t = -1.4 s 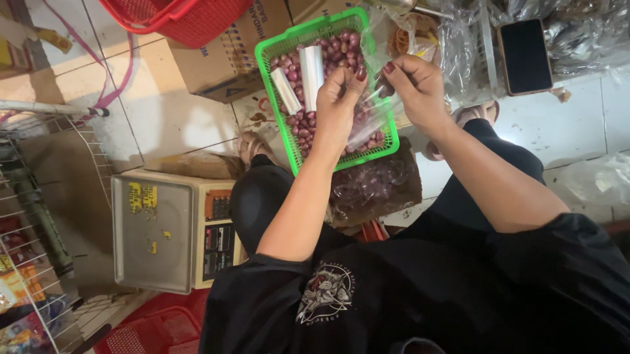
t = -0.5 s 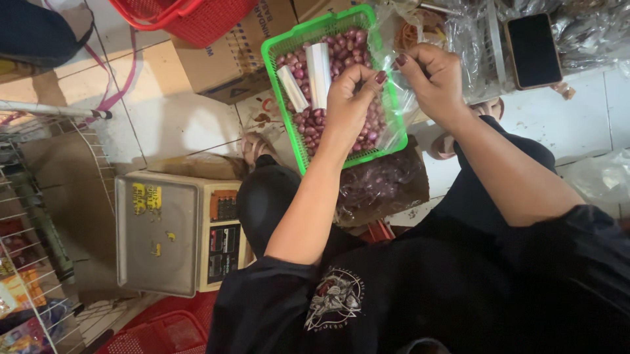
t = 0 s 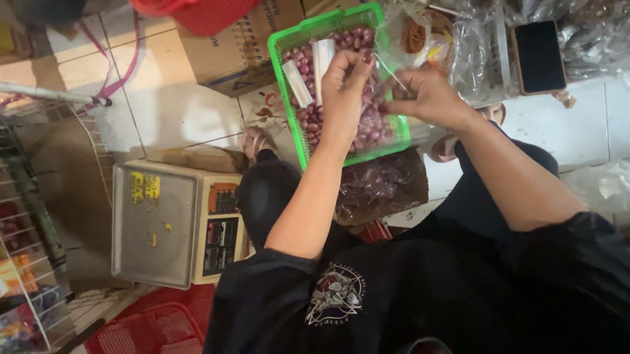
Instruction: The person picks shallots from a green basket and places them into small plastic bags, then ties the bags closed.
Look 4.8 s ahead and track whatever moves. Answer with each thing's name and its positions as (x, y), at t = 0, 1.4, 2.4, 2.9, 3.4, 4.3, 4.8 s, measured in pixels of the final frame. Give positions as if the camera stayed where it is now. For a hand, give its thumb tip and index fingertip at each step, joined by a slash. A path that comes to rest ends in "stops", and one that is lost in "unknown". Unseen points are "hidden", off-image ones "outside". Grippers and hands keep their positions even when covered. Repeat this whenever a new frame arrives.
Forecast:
small clear plastic bag: (386, 93) (385, 86) (378, 114) (394, 122) (384, 132) (398, 82) (391, 78)
left hand: (369, 58)/(368, 68) (388, 85)/(380, 80) (375, 72)/(378, 90) (382, 87)/(393, 90) (379, 94)/(387, 88) (397, 81)/(379, 89) (393, 85)/(377, 81)
right hand: (385, 109)/(381, 96) (389, 90)/(388, 85) (361, 126)/(355, 118) (381, 77)/(379, 66) (377, 105)/(374, 95) (418, 51)/(422, 37) (400, 70)/(403, 72)

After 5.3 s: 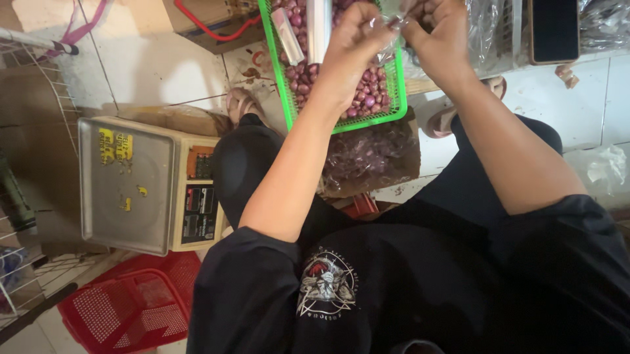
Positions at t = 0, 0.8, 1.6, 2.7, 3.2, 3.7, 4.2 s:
small clear plastic bag: (388, 35) (383, 40) outside (324, 2) (340, 7) (343, 8) (354, 4)
handful of shallots: hidden hidden hidden (358, 73) (360, 55) (378, 45) (376, 44)
left hand: (394, 32)/(383, 23) (374, 39)/(372, 26) outside outside outside (358, 28)/(359, 8) (360, 33)/(364, 10)
right hand: (405, 25)/(406, 16) (391, 37)/(394, 10) (362, 41)/(363, 14) (346, 79)/(344, 67) (353, 51)/(353, 60) (376, 13)/(379, 37) (380, 19)/(373, 36)

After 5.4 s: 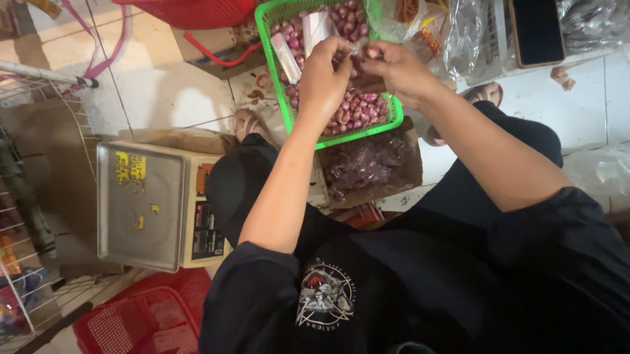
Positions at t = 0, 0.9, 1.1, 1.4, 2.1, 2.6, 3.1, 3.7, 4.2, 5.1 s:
small clear plastic bag: (360, 63) (350, 71) (349, 66) (332, 63) (323, 64) (323, 63) (327, 64) (326, 63) (329, 65) (346, 77)
handful of shallots: hidden hidden hidden hidden hidden hidden hidden (362, 109) (365, 59) (355, 55)
left hand: (349, 59)/(348, 51) (343, 56)/(343, 52) (327, 50)/(329, 42) (307, 46)/(307, 38) (302, 49)/(304, 52) (304, 50)/(300, 54) (308, 49)/(305, 55) (306, 48)/(304, 55) (316, 50)/(315, 55) (334, 61)/(335, 51)
right hand: (362, 64)/(354, 53) (358, 73)/(358, 52) (365, 58)/(363, 53) (366, 74)/(364, 62) (352, 128)/(352, 95) (360, 122)/(362, 101) (364, 123)/(359, 96) (360, 118)/(353, 101) (364, 41)/(366, 47) (356, 36)/(351, 40)

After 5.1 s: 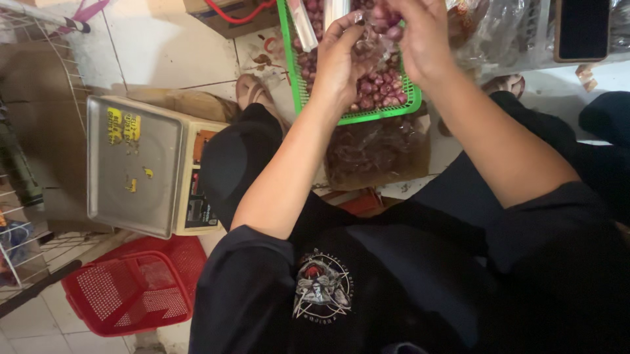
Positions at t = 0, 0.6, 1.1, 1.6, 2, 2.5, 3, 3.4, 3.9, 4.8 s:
small clear plastic bag: (370, 47) (359, 46) (355, 35) (351, 32) (352, 32) (351, 30) (359, 41) (361, 51) (366, 46) (367, 61)
handful of shallots: (387, 22) (364, 20) hidden hidden hidden hidden hidden hidden hidden hidden
handful of shallots: hidden hidden hidden hidden (360, 94) (377, 56) (393, 25) (383, 26) hidden hidden
left hand: (360, 26)/(361, 14) (346, 21)/(346, 11) (335, 12)/(333, 8) (330, 11)/(335, 9) (329, 12)/(330, 6) (331, 10)/(332, 5) (348, 22)/(347, 15) (353, 26)/(353, 18) (347, 23)/(348, 19) (327, 11)/(331, 11)
right hand: outside/(385, 3) (371, 24)/(365, 13) (390, 22)/(393, 20) (363, 102)/(363, 65) (359, 109)/(353, 79) (372, 73)/(369, 56) (383, 43)/(380, 18) (380, 31)/(384, 12) unknown

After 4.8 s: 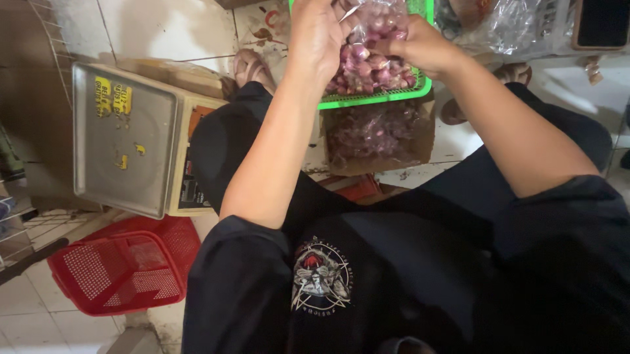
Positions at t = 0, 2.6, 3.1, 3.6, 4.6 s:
small clear plastic bag: (374, 41) (373, 91) (378, 110) (363, 136) (360, 115)
right hand: (372, 50)/(366, 34) (414, 80)/(407, 91) (389, 109)/(391, 111) (378, 126)/(378, 123) (371, 92)/(364, 86)

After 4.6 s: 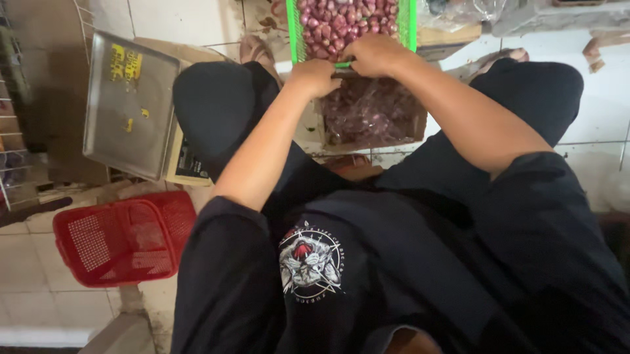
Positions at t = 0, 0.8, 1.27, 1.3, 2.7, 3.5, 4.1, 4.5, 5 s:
left hand: (338, 85)/(327, 78) (333, 47)/(316, 24) (332, 46)/(325, 23) (332, 46)/(328, 24) (399, 2)/outside outside outside outside outside
right hand: (356, 65)/(350, 60) outside outside outside outside outside outside outside outside

